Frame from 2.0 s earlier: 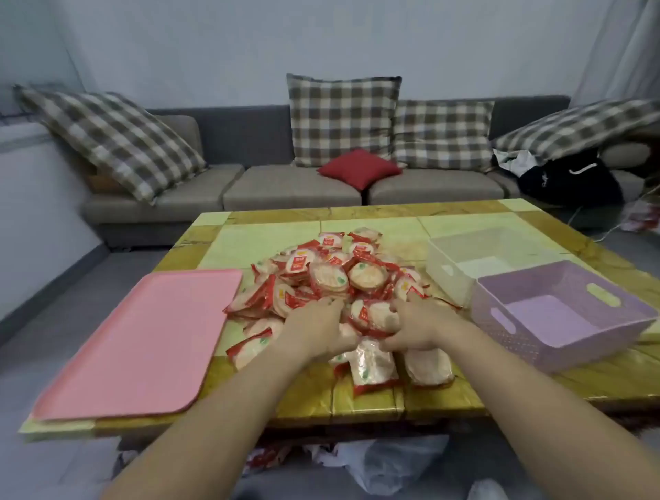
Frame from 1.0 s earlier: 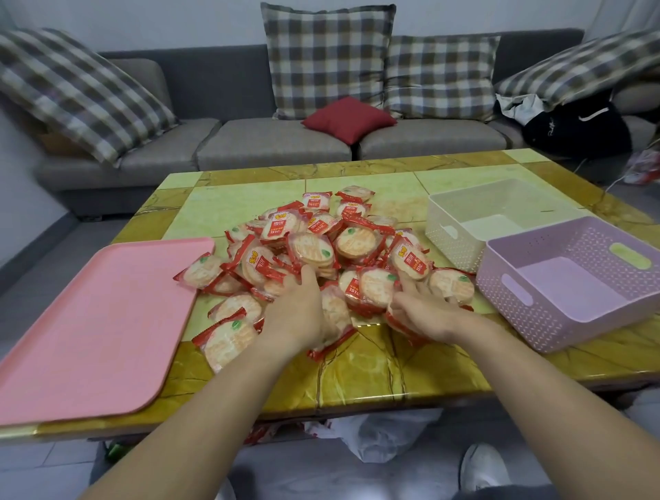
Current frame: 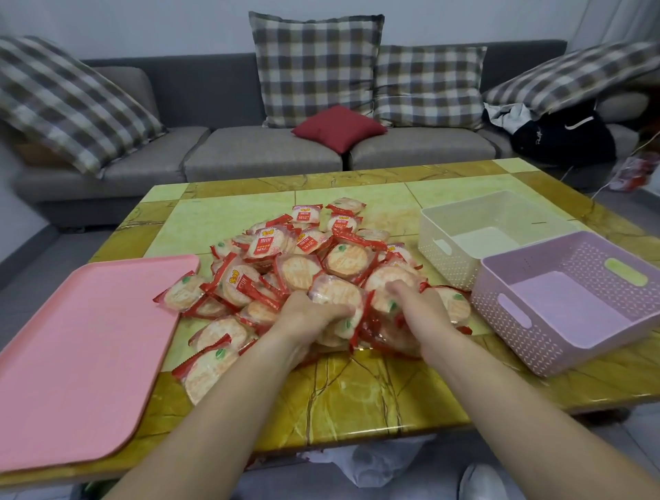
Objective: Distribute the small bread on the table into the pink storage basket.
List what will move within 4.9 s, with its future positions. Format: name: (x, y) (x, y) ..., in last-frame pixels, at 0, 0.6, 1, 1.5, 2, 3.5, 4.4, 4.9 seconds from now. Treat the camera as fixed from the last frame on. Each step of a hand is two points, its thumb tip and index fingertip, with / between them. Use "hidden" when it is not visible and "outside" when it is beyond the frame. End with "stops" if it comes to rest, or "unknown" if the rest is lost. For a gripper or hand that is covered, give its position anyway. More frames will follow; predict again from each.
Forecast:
pink perforated storage basket: (565, 299) (565, 299) (565, 299) (606, 317) (580, 361) (616, 371) stops
bunch of wrapped bread packets: (363, 309) (379, 297) (587, 232) (568, 293) (512, 331) (525, 349) hidden hidden
red-edged bread packet: hidden hidden hidden hidden hidden hidden (480, 344) (509, 295)
left hand: (356, 316)/(337, 315) (376, 287)/(368, 283) (609, 237)/(542, 220) (546, 315)/(506, 259) (466, 328)/(459, 295) (464, 320)/(497, 272) (473, 319)/(482, 291) (474, 312)/(474, 289)
right hand: (392, 284)/(402, 292) (411, 272)/(386, 289) (633, 212)/(597, 229) (613, 281)/(603, 290) (506, 347)/(509, 327) (494, 295)/(517, 304) (482, 349)/(483, 332) (510, 313)/(528, 308)

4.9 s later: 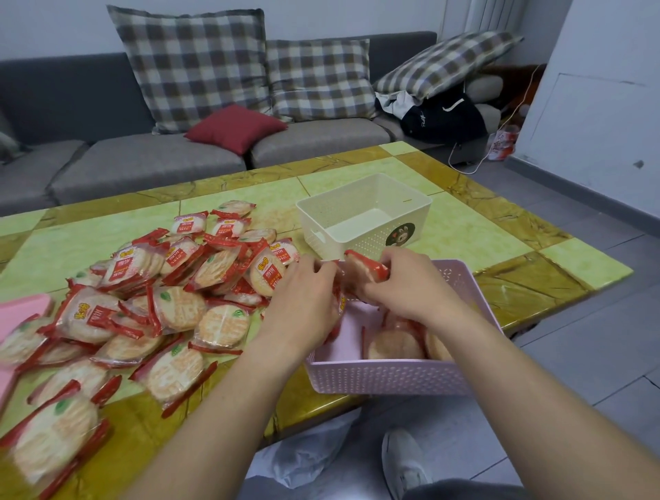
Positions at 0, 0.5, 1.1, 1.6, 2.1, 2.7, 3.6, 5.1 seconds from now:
red-edged bread packet: (363, 273) (345, 302) hidden hidden hidden hidden hidden hidden
red-edged bread packet: (394, 343) (371, 344) (364, 289) (358, 308) hidden hidden hidden hidden
red-edged bread packet: hidden hidden hidden (410, 312) (408, 281) (365, 303) hidden hidden
red-edged bread packet: hidden hidden hidden (402, 341) (402, 341) (402, 341) (391, 317) (380, 303)
red-edged bread packet: hidden hidden hidden (440, 346) (440, 346) (440, 346) (440, 346) (399, 302)
left hand: (335, 296)/(335, 273) (356, 317)/(351, 273) (353, 311)/(345, 269) (365, 315)/(356, 270) (367, 315)/(356, 271) (359, 312)/(354, 268) (372, 310)/(380, 274) (398, 325)/(388, 282)
right hand: (366, 291)/(380, 282) (378, 347)/(363, 318) (363, 309)/(371, 289) (402, 294)/(388, 284) (412, 269)/(408, 268) (381, 301)/(364, 298) (407, 311)/(392, 304) (409, 292)/(398, 300)

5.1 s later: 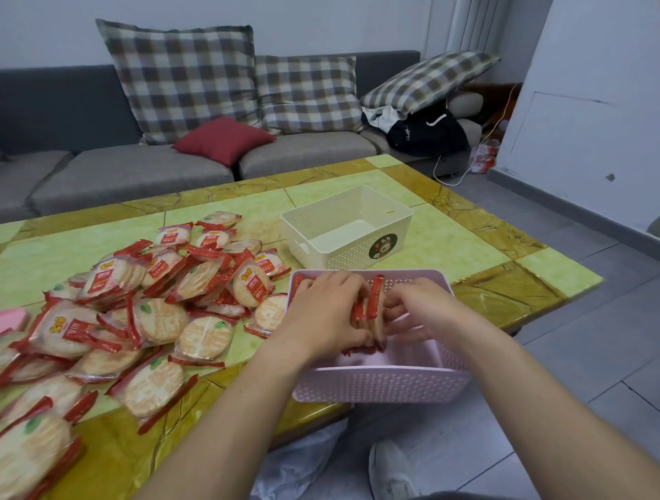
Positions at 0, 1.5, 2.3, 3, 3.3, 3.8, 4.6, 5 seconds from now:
bunch of wrapped bread packets: hidden (95, 372) (82, 356) (70, 354) (60, 350) (168, 259) (396, 331) hidden
red-edged bread packet: hidden hidden hidden hidden hidden hidden (407, 290) (416, 255)
left hand: (378, 334)/(369, 292) (70, 412)/(30, 415) (37, 401)/(8, 386) (35, 372)/(42, 368) (11, 353)/(30, 352) (90, 273)/(137, 253) (352, 270)/(356, 262) (357, 265)/(369, 242)
right hand: (389, 301)/(380, 309) (132, 326)/(152, 321) (131, 294)/(149, 298) (98, 310)/(117, 316) (86, 314)/(106, 326) (201, 226)/(232, 229) (424, 260)/(434, 271) (418, 256)/(434, 268)

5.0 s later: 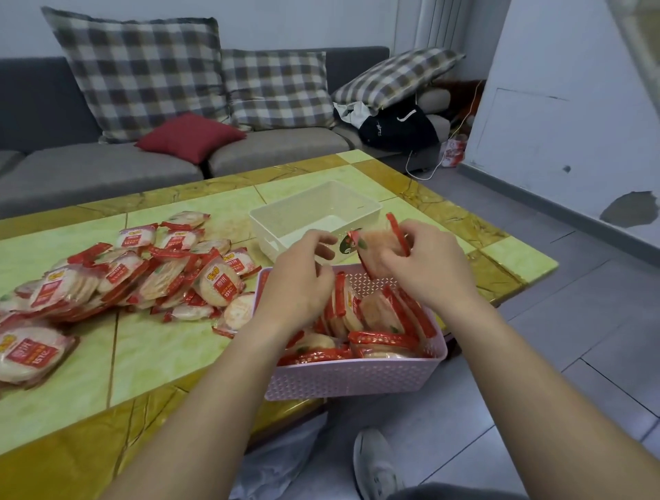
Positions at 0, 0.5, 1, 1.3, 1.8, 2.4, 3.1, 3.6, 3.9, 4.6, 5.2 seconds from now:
red-edged bread packet: (379, 248) (344, 268) (333, 267) (359, 278) (372, 298) hidden hidden hidden hidden hidden hidden
red-edged bread packet: (384, 312) (384, 312) (391, 273) (392, 279) (385, 307) hidden hidden hidden hidden hidden hidden
red-edged bread packet: (415, 312) (415, 312) (415, 312) (415, 312) (417, 313) (400, 302) hidden hidden hidden hidden hidden
red-edged bread packet: (385, 344) (385, 344) (385, 344) (385, 344) (385, 344) (386, 344) (311, 299) (204, 283) (227, 293) (257, 334) (257, 333)
red-edged bread packet: hidden hidden hidden hidden hidden hidden (309, 353) (273, 350) (271, 352) (325, 316) (299, 314)
left hand: (324, 260)/(335, 237) (355, 276)/(346, 230) (340, 267)/(325, 230) (378, 298)/(360, 252) (374, 304)/(385, 288) (392, 331)/(387, 320) (322, 280)/(312, 271) (208, 273)/(189, 251) (216, 288)/(223, 266) (245, 303)/(267, 319) (261, 288)/(261, 284)
right hand: (383, 249)/(398, 260) (387, 240)/(384, 256) (402, 265)/(405, 251) (392, 260)/(400, 263) (399, 318)/(410, 301) (395, 272)/(404, 268) (323, 288)/(317, 253) (287, 352)/(289, 344) (269, 354)/(264, 334) (329, 291)/(341, 306) (312, 285)/(321, 284)

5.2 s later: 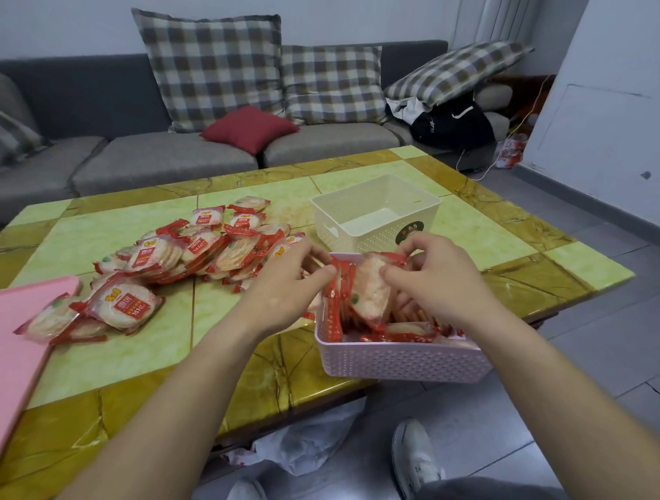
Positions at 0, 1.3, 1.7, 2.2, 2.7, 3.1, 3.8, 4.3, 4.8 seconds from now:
red-edged bread packet: (330, 304) (333, 324) hidden hidden hidden hidden hidden hidden hidden
red-edged bread packet: (371, 291) (349, 325) hidden hidden hidden hidden hidden hidden hidden
red-edged bread packet: (404, 332) (380, 271) (357, 282) (360, 278) (379, 281) (368, 303) hidden hidden hidden
red-edged bread packet: hidden (397, 337) (380, 336) (427, 284) (396, 289) (385, 306) hidden hidden hidden
red-edged bread packet: hidden hidden hidden (446, 340) (446, 340) (446, 340) (442, 341) (440, 300) (389, 315)
left hand: (334, 264)/(334, 261) (386, 268)/(370, 237) (359, 278)/(355, 244) (358, 268)/(338, 253) (417, 286)/(389, 264) (364, 277)/(367, 285) (392, 317)/(385, 316) (395, 271)/(399, 266) (394, 316)/(379, 289)
right hand: (382, 266)/(391, 266) (390, 258)/(392, 255) (374, 358)/(370, 341) (428, 264)/(440, 263) (394, 250)/(386, 268) (373, 280)/(373, 276) (416, 338)/(433, 351) (445, 280)/(447, 279) (382, 324)/(394, 322)

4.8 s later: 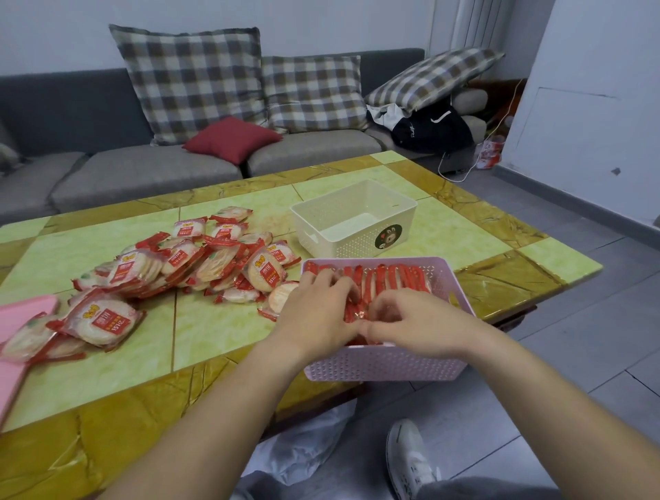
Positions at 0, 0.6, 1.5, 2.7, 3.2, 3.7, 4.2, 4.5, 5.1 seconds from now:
bunch of wrapped bread packets: hidden hidden (251, 258) (233, 270) (244, 227) (385, 290) (376, 292) (363, 283) (372, 273)
left hand: (371, 318)/(356, 292) (312, 296)/(308, 321) (220, 281)/(219, 244) (202, 259)/(217, 263) (203, 222)/(220, 227) (331, 251)/(334, 245) (363, 286)/(332, 259) (348, 282)/(311, 261) (367, 256)/(346, 235)
right hand: (357, 326)/(369, 324) (369, 291)/(375, 308) (258, 256)/(270, 253) (235, 242)/(244, 248) (252, 210)/(255, 211) (404, 253)/(435, 251) (390, 307)/(405, 238) (379, 291)/(388, 232) (387, 268)/(373, 218)

